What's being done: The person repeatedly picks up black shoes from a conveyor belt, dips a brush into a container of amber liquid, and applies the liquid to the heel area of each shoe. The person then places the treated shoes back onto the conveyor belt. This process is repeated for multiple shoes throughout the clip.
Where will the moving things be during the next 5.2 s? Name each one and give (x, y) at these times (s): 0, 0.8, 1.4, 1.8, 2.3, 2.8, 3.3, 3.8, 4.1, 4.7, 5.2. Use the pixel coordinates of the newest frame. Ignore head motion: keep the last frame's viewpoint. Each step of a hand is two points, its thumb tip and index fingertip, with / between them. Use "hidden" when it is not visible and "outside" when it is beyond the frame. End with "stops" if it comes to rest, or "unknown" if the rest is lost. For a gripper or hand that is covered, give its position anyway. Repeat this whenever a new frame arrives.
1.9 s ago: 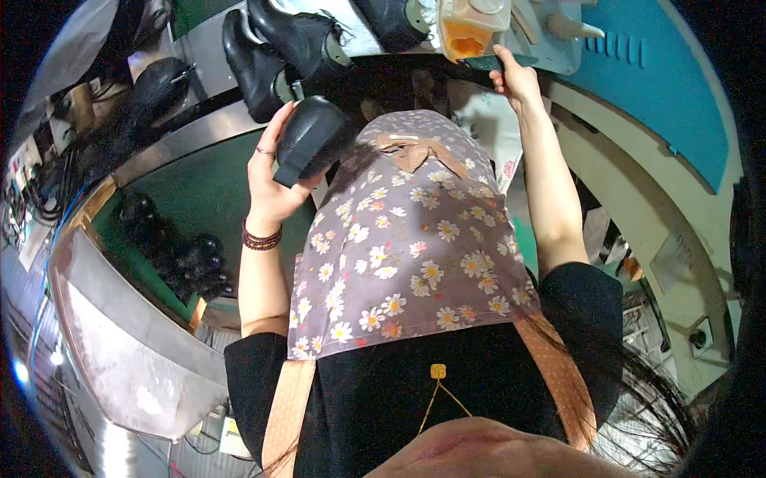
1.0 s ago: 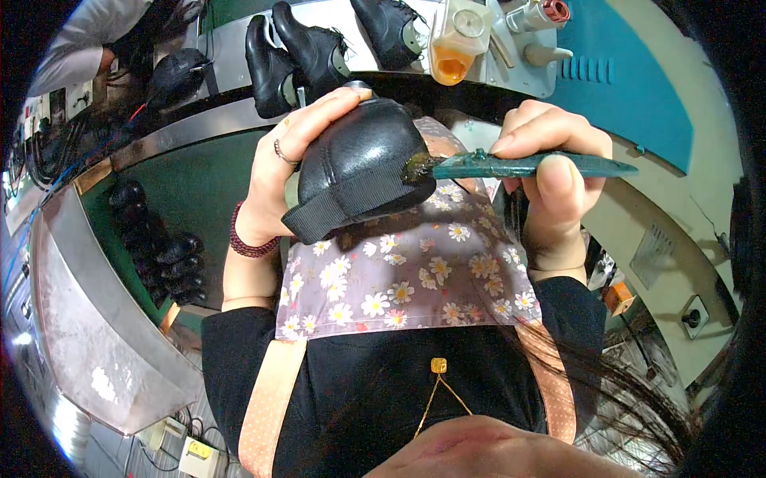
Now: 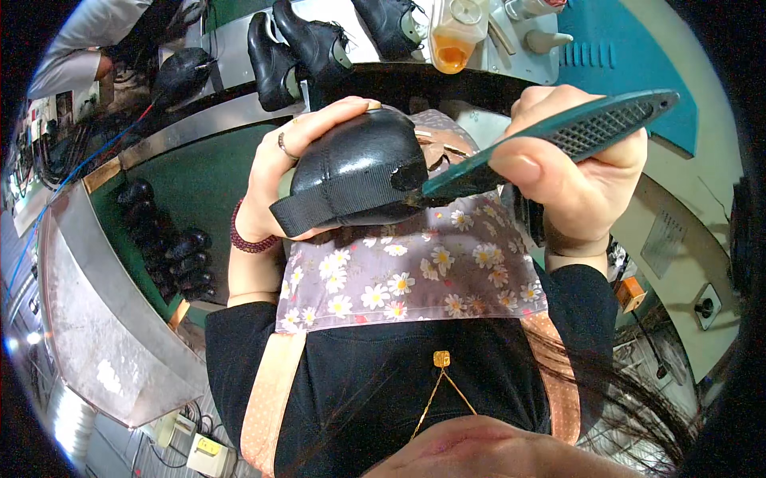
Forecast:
green-handled brush: (545, 141) (542, 135) (537, 115) (528, 118) (537, 142) (504, 117) (433, 45) (412, 37) (369, 21) (361, 16) (404, 13)
black leather shoe: (356, 167) (363, 171) (364, 174) (338, 165) (339, 163) (320, 175) (243, 177) (284, 224) (294, 217) (267, 194) (194, 208)
left hand: (357, 214)/(359, 102) (361, 219)/(363, 102) (363, 181)/(364, 108) (339, 201)/(335, 94) (331, 203)/(333, 99) (332, 204)/(320, 110) (282, 191)/(230, 165) (271, 216)/(263, 232) (303, 201)/(284, 229) (272, 174)/(259, 210) (193, 187)/(186, 222)
right hand: (495, 165)/(505, 140) (510, 153)/(518, 139) (496, 105)/(510, 105) (502, 122)/(506, 119) (496, 134)/(500, 131) (458, 122)/(472, 120) (410, 41)/(426, 52) (392, 37)/(410, 42) (352, 22)/(374, 26) (343, 23)/(366, 24) (381, 11)/(408, 15)

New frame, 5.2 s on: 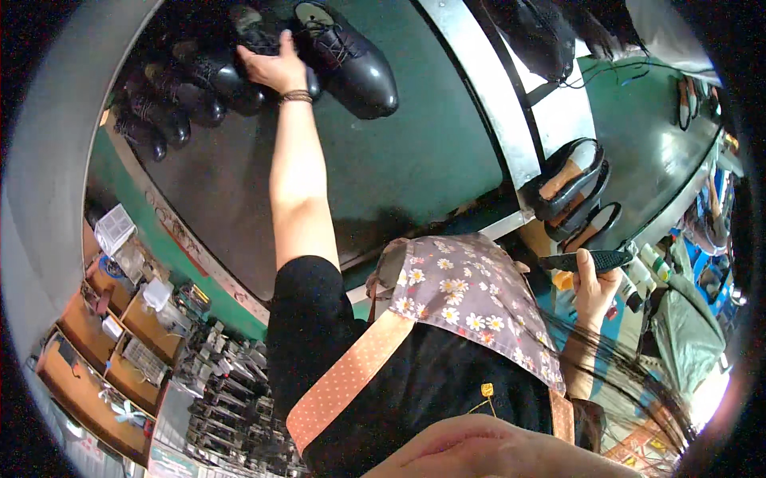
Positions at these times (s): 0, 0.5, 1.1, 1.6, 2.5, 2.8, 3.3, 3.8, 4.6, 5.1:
green-handled brush: (584, 261) (592, 290) (563, 298) (534, 271) (535, 266) (574, 294) (581, 330) (575, 341) (587, 343) (581, 341)
black leather shoe: (347, 62) (349, 63) (410, 141) (470, 193) (513, 204) (533, 245) (529, 272) (528, 276) (526, 283) (522, 284)
left hand: (295, 35)/(243, 47) (335, 21)/(321, 26) (399, 149)/(403, 112) (448, 205)/(466, 175) (483, 215)/(517, 179) (512, 260)/(552, 219) (525, 283)/(558, 247) (524, 282)/(557, 252) (523, 299)/(551, 259) (523, 288)/(551, 262)
right hand: (583, 248)/(582, 260) (590, 282)/(587, 283) (567, 291)/(562, 283) (540, 264)/(533, 266) (543, 259)/(528, 262) (589, 293)/(569, 288) (589, 328)/(575, 320) (580, 343)/(573, 326) (584, 344)/(579, 331) (577, 340)/(575, 333)

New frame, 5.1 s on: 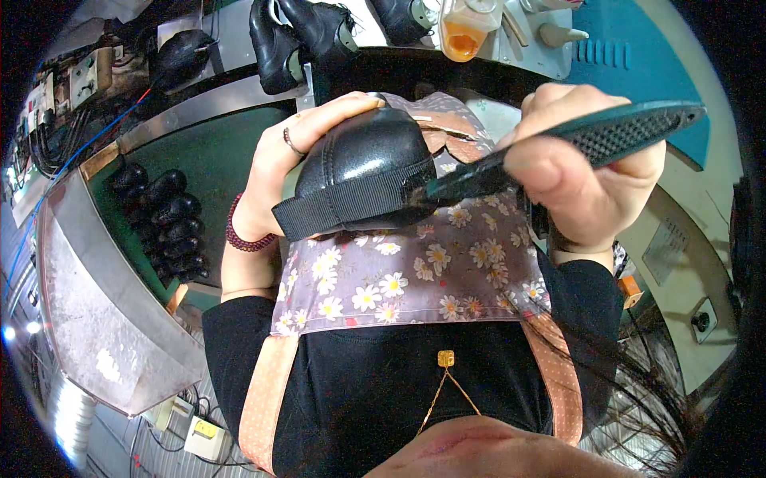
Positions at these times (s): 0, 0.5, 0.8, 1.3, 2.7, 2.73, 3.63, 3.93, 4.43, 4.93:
green-handled brush: (557, 148) (552, 141) (547, 122) (561, 148) (528, 235) (530, 233) (550, 164) (517, 159) (455, 88) (413, 15)
black leather shoe: (361, 171) (367, 170) (370, 176) (360, 172) (361, 145) (362, 146) (367, 160) (299, 156) (271, 201) (251, 231)
left hand: (365, 177)/(364, 100) (366, 174)/(367, 102) (366, 175)/(371, 109) (352, 158)/(347, 95) (356, 202)/(346, 87) (357, 203)/(347, 87) (355, 167)/(357, 100) (327, 153)/(317, 95) (316, 181)/(304, 130) (285, 214)/(251, 219)
right hand: (519, 166)/(528, 141) (515, 160)/(519, 139) (514, 114)/(519, 105) (548, 134)/(538, 128) (476, 259)/(512, 196) (476, 259)/(513, 196) (493, 208)/(504, 130) (462, 196)/(472, 137) (427, 108)/(432, 93) (393, 20)/(409, 25)

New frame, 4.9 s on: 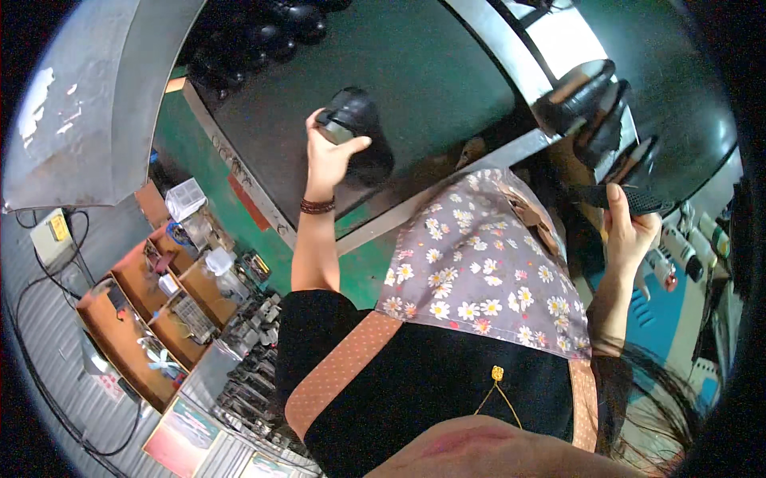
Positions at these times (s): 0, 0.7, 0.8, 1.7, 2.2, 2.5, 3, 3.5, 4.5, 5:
green-handled brush: (616, 197) (622, 187) (625, 189) (625, 275) (624, 277) (616, 284) (604, 281) (587, 287) (576, 273) (570, 277)
black leather shoe: (354, 129) (252, 137) (251, 132) (241, 136) stops
black leather shoe: hidden hidden hidden outside outside (401, 32) (402, 93) (382, 97) stops
black leather shoe: (574, 98) (574, 98) (574, 98) (574, 98) (574, 98) (574, 98) (574, 98) (587, 94) (600, 144) (548, 105)
left hand: (368, 139)/(333, 108) (281, 133)/(236, 148) (280, 132)/(236, 149) outside (380, 3)/outside (387, 62)/(368, 33) (367, 100)/(365, 69) (538, 86)/(527, 55) (521, 115)/(545, 79) (510, 46)/(496, 39)
right hand: (610, 185)/(608, 193) (612, 177)/(613, 182) (613, 179)/(614, 182) (622, 262)/(619, 271) (617, 264)/(618, 269) (613, 271)/(610, 276) (597, 268)/(595, 269) (587, 278)/(584, 274) (582, 273)/(573, 266) (576, 278)/(566, 269)

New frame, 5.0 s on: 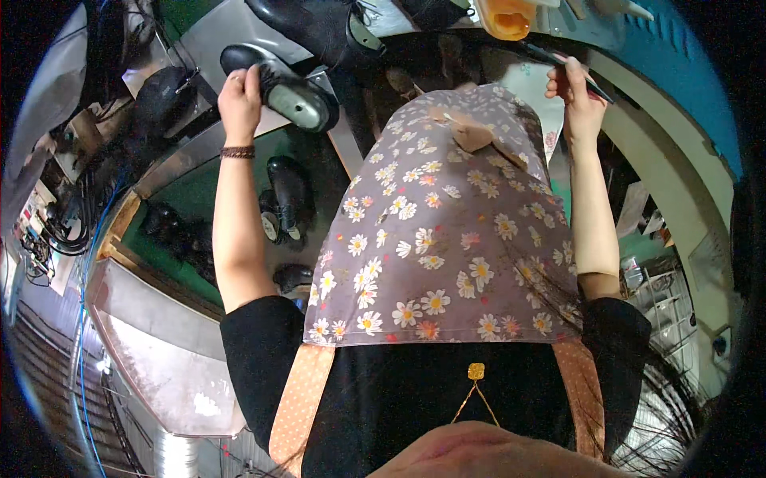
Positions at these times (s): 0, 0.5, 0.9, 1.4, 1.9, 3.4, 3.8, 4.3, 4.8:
green-handled brush: (565, 67) (554, 71) (552, 70) (525, 50) (536, 51) (573, 125) (594, 206) (565, 191) (574, 202)
black leather shoe: (280, 90) (290, 87) (300, 84) (293, 92) (369, 100) (349, 350) (386, 343) (372, 352) (379, 350)
left hand: (256, 69)/(251, 79) (250, 86)/(270, 63) (286, 106)/(313, 82) (279, 107)/(301, 82) (321, 129)/(324, 75) (371, 212)/(337, 110) (388, 218)/(365, 121) (375, 261)/(364, 128) (375, 262)/(367, 132)
right hand: (567, 61)/(555, 62) (550, 58)/(542, 61) (541, 56)/(537, 59) (512, 39)/(516, 45) (521, 40)/(518, 61) (537, 119)/(542, 109) (569, 226)/(557, 177) (550, 197)/(552, 168) (561, 209)/(555, 177)

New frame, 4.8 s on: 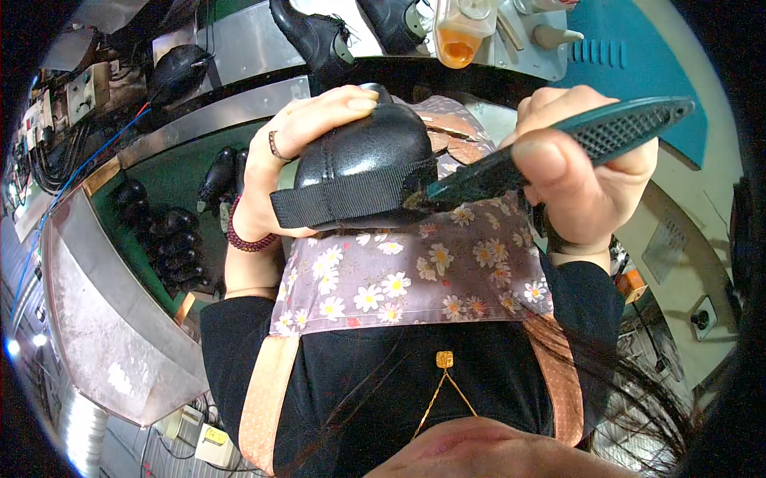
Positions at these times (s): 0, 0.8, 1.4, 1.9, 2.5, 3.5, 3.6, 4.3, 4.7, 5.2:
green-handled brush: (551, 151) (557, 151) (564, 143) (514, 237) (558, 202) (409, 109) (395, 101) (401, 33) (439, 41) (496, 41)
black leather shoe: (363, 164) (348, 166) (331, 167) (335, 153) (350, 163) (288, 193) (278, 198) (192, 202) (187, 161) (156, 186)
left hand: (339, 230)/(358, 107) (342, 184)/(343, 106) (314, 190)/(324, 103) (351, 198)/(326, 91) (347, 206)/(344, 109) (296, 194)/(271, 151) (291, 206)/(262, 161) (174, 197)/(169, 218) (157, 151)/(150, 181) (178, 171)/(155, 186)
right hand: (539, 142)/(531, 140) (546, 111)/(536, 121) (533, 151)/(529, 129) (464, 264)/(502, 197) (490, 255)/(515, 168) (390, 137)/(398, 115) (381, 127)/(387, 110) (379, 38)/(403, 46) (413, 39)/(447, 63) (470, 34)/(492, 49)

